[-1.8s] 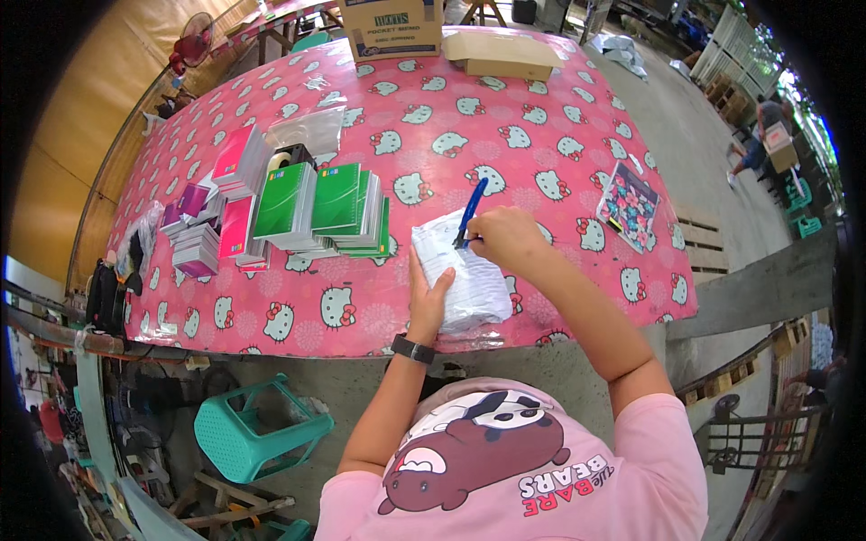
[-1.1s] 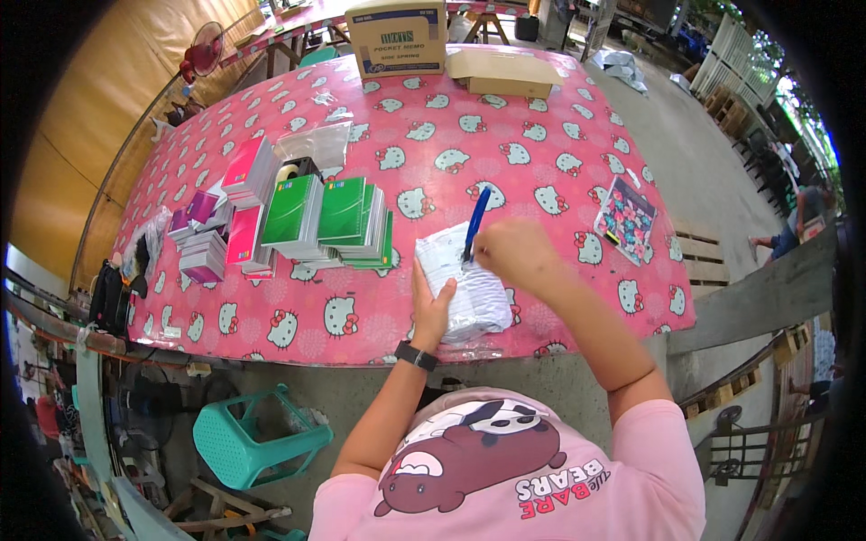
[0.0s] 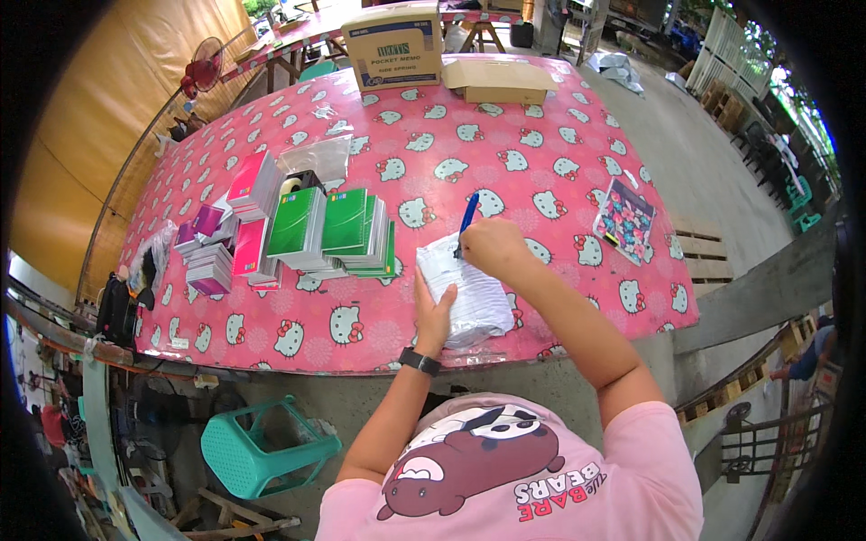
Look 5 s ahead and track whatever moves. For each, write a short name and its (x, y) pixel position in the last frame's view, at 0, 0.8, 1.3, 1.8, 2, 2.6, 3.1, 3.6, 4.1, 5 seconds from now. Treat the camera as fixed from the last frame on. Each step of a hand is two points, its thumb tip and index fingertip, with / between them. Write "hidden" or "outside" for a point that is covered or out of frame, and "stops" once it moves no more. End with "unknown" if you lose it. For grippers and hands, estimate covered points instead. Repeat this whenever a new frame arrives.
blue-handled cutting pliers: (465, 227) (481, 273) (543, 226) (526, 254) stops
white paper wrapper: (465, 289) (468, 286) (470, 284) (460, 289) (458, 289) (487, 291) (502, 290) (481, 275) (452, 279) (445, 265)
bundle of black spiral binding coils: hidden hidden hidden (459, 284) (459, 288) (466, 289) (473, 284) (440, 292) (450, 321) (452, 308)
right hand: (473, 249)/(476, 247) (497, 296)/(497, 292) (529, 246)/(531, 237) (460, 275)/(483, 246) (475, 262)/(481, 243) (486, 245)/(492, 241) (514, 227)/(520, 232) (463, 311)/(478, 279) (474, 345)/(471, 322) (473, 318)/(475, 267)

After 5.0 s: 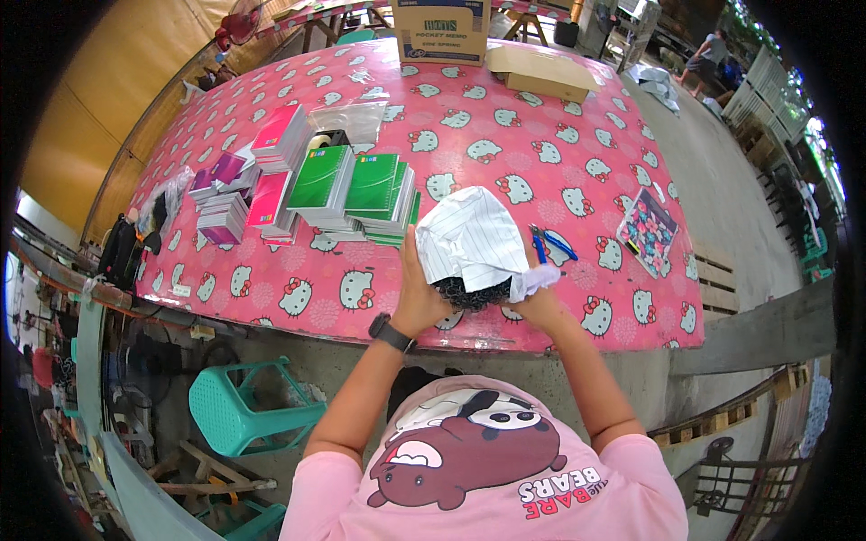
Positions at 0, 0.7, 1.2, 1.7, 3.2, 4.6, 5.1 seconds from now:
blue-handled cutting pliers: (545, 242) (545, 242) (545, 242) (545, 242) (404, 248) (483, 266) (483, 266)
white paper wrapper: (471, 243) (450, 260) (367, 280) (387, 285) (372, 282) stops
bundle of black spiral binding coils: (471, 288) hidden hidden hidden hidden (340, 289) (340, 289)
left hand: (473, 297)/(409, 227) (431, 262)/(425, 251) (338, 277)/(339, 267) (387, 295)/(376, 243) (359, 292)/(330, 272) (360, 275)/(320, 263) (330, 270)/(323, 266)
right hand: (490, 302)/(499, 251) (474, 254)/(483, 238) (408, 267)/(416, 266) (423, 263)/(423, 268) (407, 236)/(408, 235) (377, 266)/(394, 255) (400, 250)/(408, 241)

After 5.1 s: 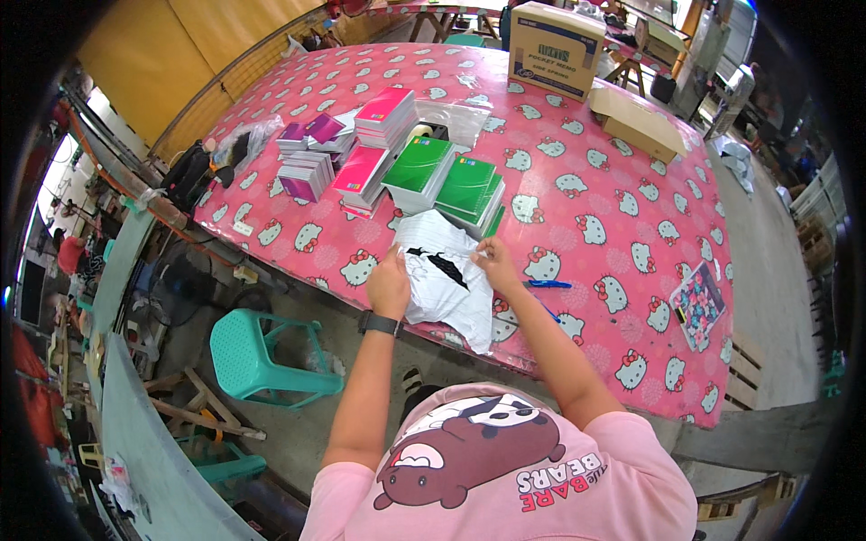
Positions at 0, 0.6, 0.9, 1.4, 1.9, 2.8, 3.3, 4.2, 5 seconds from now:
white paper wrapper: (441, 277) (426, 264) (419, 260) (410, 256) (415, 250) (411, 246) (402, 246) (411, 241) (404, 241)
bundle of black spiral binding coils: (444, 268) (444, 268) (444, 268) (444, 268) (415, 281) (404, 281) (406, 291) (417, 284) (414, 274)
left hand: (403, 253)/(396, 248) (449, 321)/(461, 293) (414, 332)/(416, 323) (405, 313)/(386, 310) (358, 311)/(353, 307) (337, 292)/(338, 275) (357, 301)/(359, 293) (357, 265)/(357, 250) (347, 248)/(320, 233)
right hand: (470, 255)/(480, 249) (479, 280)/(483, 265) (498, 250)/(503, 241) (493, 222)/(477, 214) (419, 291)/(405, 273) (405, 299)/(393, 279) (367, 290)/(372, 286) (378, 299)/(385, 290) (370, 317)/(381, 303)

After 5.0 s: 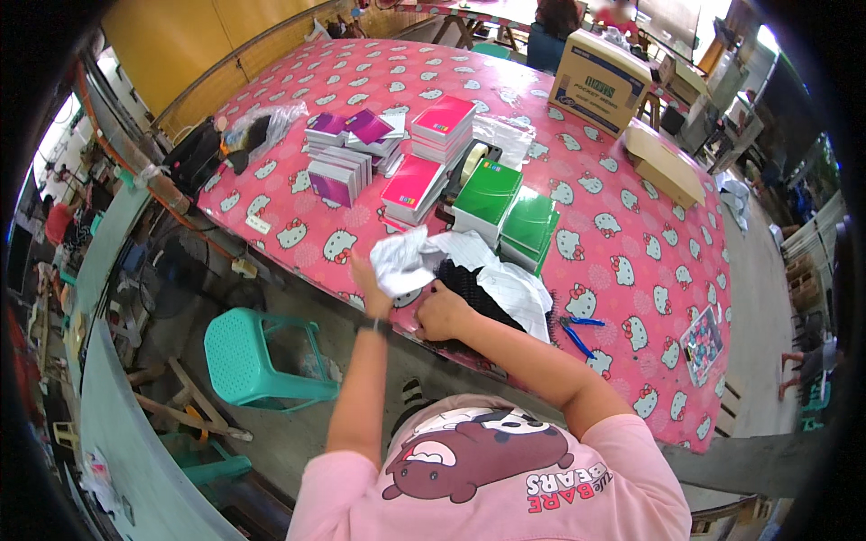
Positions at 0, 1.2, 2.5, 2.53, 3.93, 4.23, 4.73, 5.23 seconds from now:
white paper wrapper: (467, 264) (562, 297) (605, 295) (601, 295) (607, 310) (650, 339) (665, 386) (585, 385)
bundle of black spiral binding coils: (476, 300) (494, 311) (514, 318) (515, 318) (512, 318) (510, 314) (517, 311) (506, 310)
left hand: (406, 261)/(377, 240) (478, 308)/(464, 273) (514, 305)/(486, 254) (517, 304)/(493, 254) (524, 266)/(516, 254) (563, 344)/(571, 336) (532, 372)/(532, 359) (541, 348)/(561, 339)
right hand: (422, 336)/(433, 322) (567, 264)/(576, 255) (592, 279)/(606, 267) (586, 278)/(600, 265) (601, 287)/(608, 272) (662, 317)/(665, 301) (680, 374)/(679, 356) (574, 368)/(579, 348)

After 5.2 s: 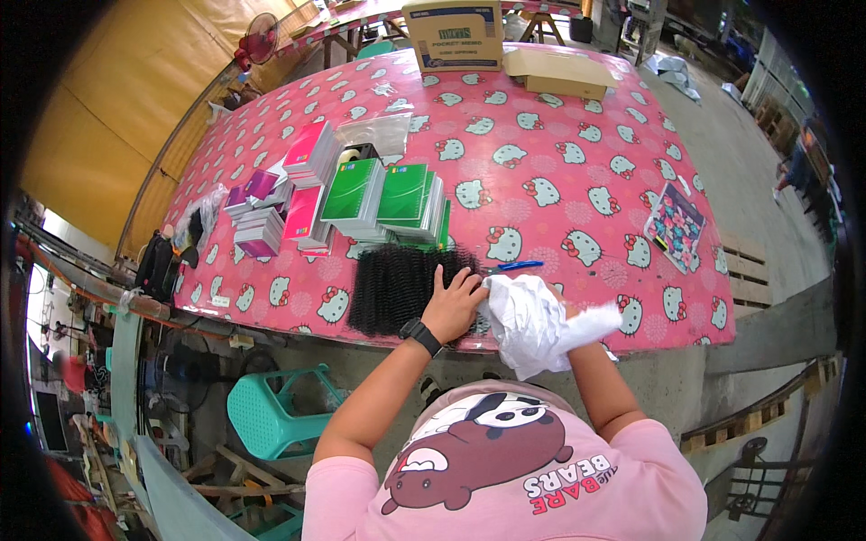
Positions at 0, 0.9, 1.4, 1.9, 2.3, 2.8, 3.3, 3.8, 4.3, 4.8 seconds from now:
blue-handled cutting pliers: (511, 268) (511, 268) (511, 268) (523, 272) (379, 306) (314, 285) (301, 287) stops
white paper wrapper: (534, 322) (580, 354) (555, 342) (570, 338) (518, 355) (474, 370) (398, 415) (509, 503) (605, 518) (701, 454)
left hand: (468, 307)/(483, 289) (503, 312)/(513, 300) (494, 301)/(501, 296) (488, 315)/(494, 289) (357, 289)/(370, 299) (302, 278)/(289, 279) (376, 366)/(370, 329) (505, 497)/(518, 467) (595, 527)/(612, 511) (702, 442)/(708, 416)
right hand: (514, 311)/(509, 289) (573, 319)/(567, 303) (532, 304)/(533, 293) (574, 316)/(566, 287) (472, 309)/(472, 275) (447, 332)/(472, 292) (358, 404)/(379, 361) (506, 517)/(534, 507) (609, 501)/(606, 478) (698, 460)/(710, 432)

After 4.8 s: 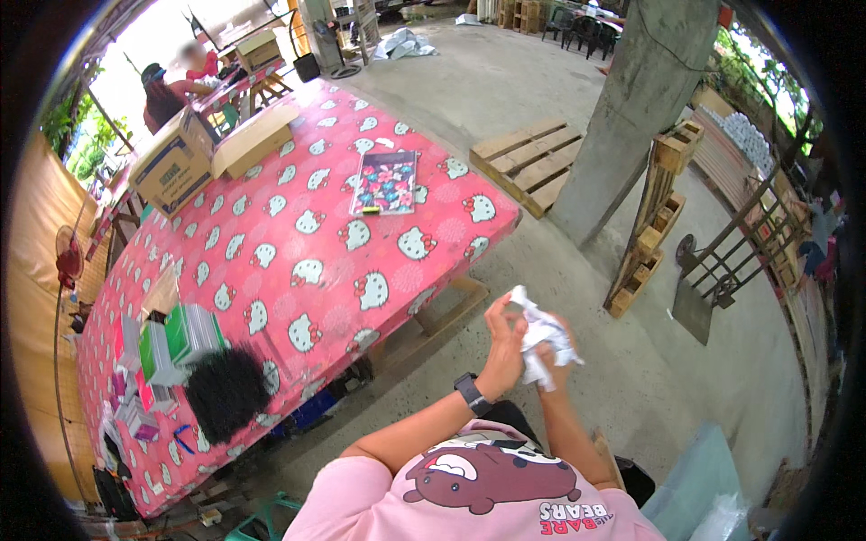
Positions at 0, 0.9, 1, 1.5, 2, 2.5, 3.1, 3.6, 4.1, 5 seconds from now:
white paper wrapper: (541, 338) (541, 221) (533, 207) hidden hidden hidden hidden hidden hidden hidden
small white paper scrap: (386, 142) (386, 142) (386, 142) (386, 142) (382, 146) (484, 204) hidden hidden hidden hidden
left hand: (524, 329)/(516, 302) (532, 201)/(511, 177) (492, 208)/(467, 189) (440, 217)/(415, 211) (442, 218)/(420, 215) (444, 217)/(422, 215) (442, 216)/(419, 215) (440, 221)/(419, 217) (469, 283)/(452, 271) (364, 515)/(361, 513)
right hand: (531, 349)/(536, 311) (536, 194)/(526, 200) (532, 188)/(526, 195) (456, 171)/(458, 163) (386, 151)/(380, 146) (474, 188)/(470, 192) (440, 202)/(445, 204) (518, 268)/(515, 268) (506, 325)/(505, 324) (273, 334)/(270, 319)

